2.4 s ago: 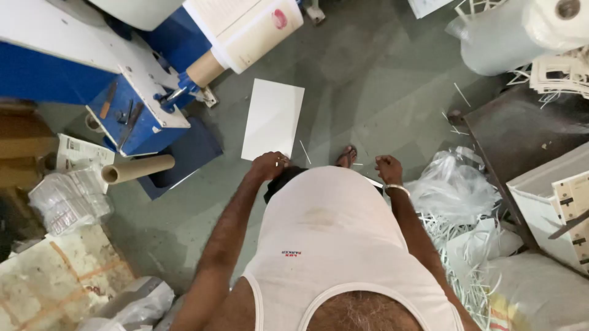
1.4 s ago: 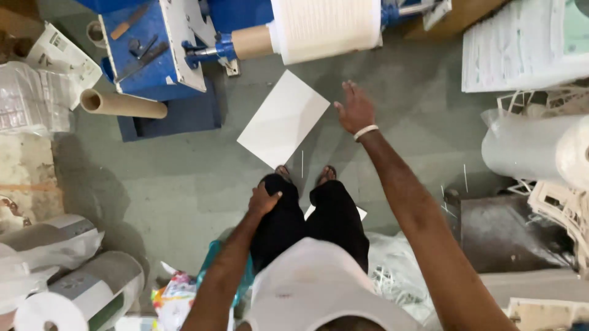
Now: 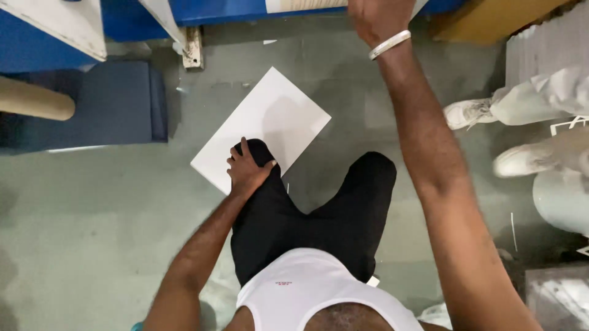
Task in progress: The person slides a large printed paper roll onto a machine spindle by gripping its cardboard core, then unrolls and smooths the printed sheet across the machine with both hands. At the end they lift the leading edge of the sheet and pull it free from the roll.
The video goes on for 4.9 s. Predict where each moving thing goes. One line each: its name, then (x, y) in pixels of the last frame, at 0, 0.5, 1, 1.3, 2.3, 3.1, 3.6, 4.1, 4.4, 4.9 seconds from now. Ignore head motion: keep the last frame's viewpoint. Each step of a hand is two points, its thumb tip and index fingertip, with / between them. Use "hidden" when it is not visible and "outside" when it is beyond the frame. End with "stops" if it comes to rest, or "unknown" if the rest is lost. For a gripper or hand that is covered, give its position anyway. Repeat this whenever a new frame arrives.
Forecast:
left hand: (274, 167)/(240, 140) (277, 161)/(260, 137) (278, 171)/(270, 153) (276, 171)/(269, 155) (276, 167)/(269, 151) (234, 10)/outside outside outside outside outside

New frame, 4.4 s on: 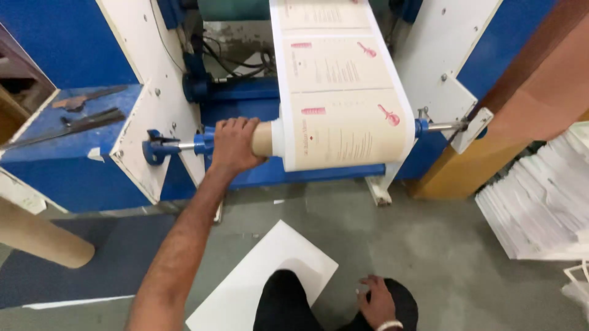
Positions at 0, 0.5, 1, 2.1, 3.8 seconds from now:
left hand: (266, 160)/(261, 123) (270, 161)/(263, 120) (267, 152)/(262, 116) (258, 107)/(246, 121) (195, 221)/(178, 221)
right hand: (359, 292)/(364, 283) (360, 284)/(364, 273) (359, 280)/(362, 270) (359, 287)/(363, 278) unknown

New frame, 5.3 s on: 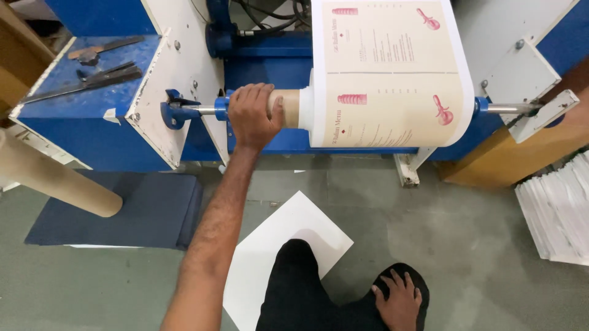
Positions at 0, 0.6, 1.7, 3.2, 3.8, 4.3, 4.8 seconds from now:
left hand: (278, 98)/(270, 87) (280, 109)/(270, 90) (283, 90)/(271, 90) (283, 92)/(276, 88) (282, 107)/(277, 88) (284, 119)/(276, 97) (288, 127)/(278, 107)

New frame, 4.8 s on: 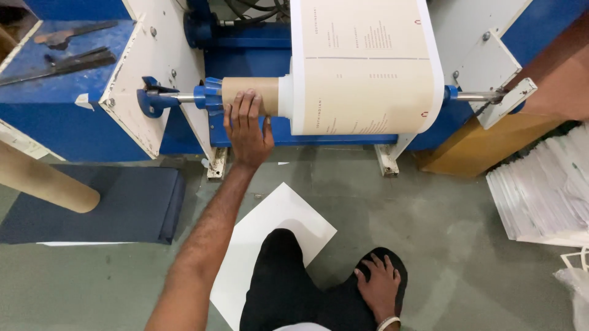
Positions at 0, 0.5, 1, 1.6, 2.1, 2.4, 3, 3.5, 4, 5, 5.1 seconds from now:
left hand: (268, 119)/(258, 98) (250, 57)/(243, 53) (257, 72)/(248, 80) (255, 87)/(252, 80) (255, 98)/(248, 78) (257, 105)/(248, 82) (256, 93)/(247, 81) (257, 90)/(252, 84) unknown
right hand: (358, 273)/(366, 264) (359, 272)/(367, 262) (358, 272)/(366, 262) (358, 272)/(367, 263) (356, 271)/(364, 261) (356, 271)/(365, 263) (357, 272)/(365, 262) (359, 274)/(366, 264) (357, 280)/(364, 268) (381, 101)/(401, 71) (381, 103)/(401, 73)

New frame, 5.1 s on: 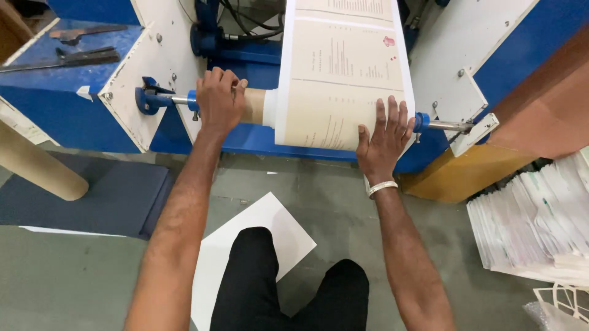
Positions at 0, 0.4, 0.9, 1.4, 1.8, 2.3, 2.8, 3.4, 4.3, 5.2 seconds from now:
printed paper roll on a cardboard core: (342, 110) (341, 107) (331, 101) (341, 107) (344, 109) (343, 104) (345, 103) (346, 115) (345, 107) (344, 102)
left hand: (247, 82)/(239, 82) (243, 83)/(239, 79) (238, 93)/(232, 75) (247, 75)/(241, 79) (249, 79)/(243, 82) (244, 83)/(243, 79) (245, 95)/(241, 77) (242, 84)/(239, 84) (253, 79)/(245, 84) (259, 77)/(247, 87)
right hand: (360, 124)/(380, 100) (361, 139)/(383, 121) (359, 116)/(378, 94) (359, 136)/(386, 116) (375, 103)/(395, 79) (369, 118)/(388, 96) (365, 137)/(389, 119) (366, 106)/(383, 85) (364, 128)/(383, 111) (356, 126)/(380, 103)

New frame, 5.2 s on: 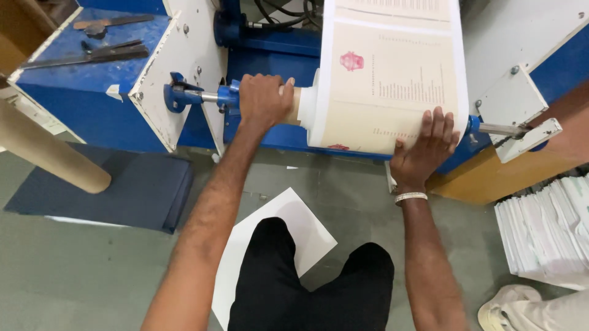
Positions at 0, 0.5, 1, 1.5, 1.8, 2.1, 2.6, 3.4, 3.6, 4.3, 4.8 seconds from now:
left hand: (293, 83)/(279, 93) (292, 98)/(284, 88) (291, 105)/(285, 86) (293, 79)/(281, 85) (290, 83)/(282, 89) (287, 87)/(283, 86) (284, 100)/(281, 84) (284, 114)/(278, 96) (303, 106)/(296, 84) (345, 133)/(345, 100) (336, 149)/(343, 127)
right hand: (399, 136)/(427, 111) (421, 117)/(444, 98) (408, 114)/(425, 92) (401, 137)/(427, 113) (397, 146)/(426, 125) (391, 152)/(421, 134) (389, 166)/(412, 150) (405, 95)/(422, 72) (405, 104)/(422, 80) (391, 134)/(420, 107) (384, 154)/(417, 134)

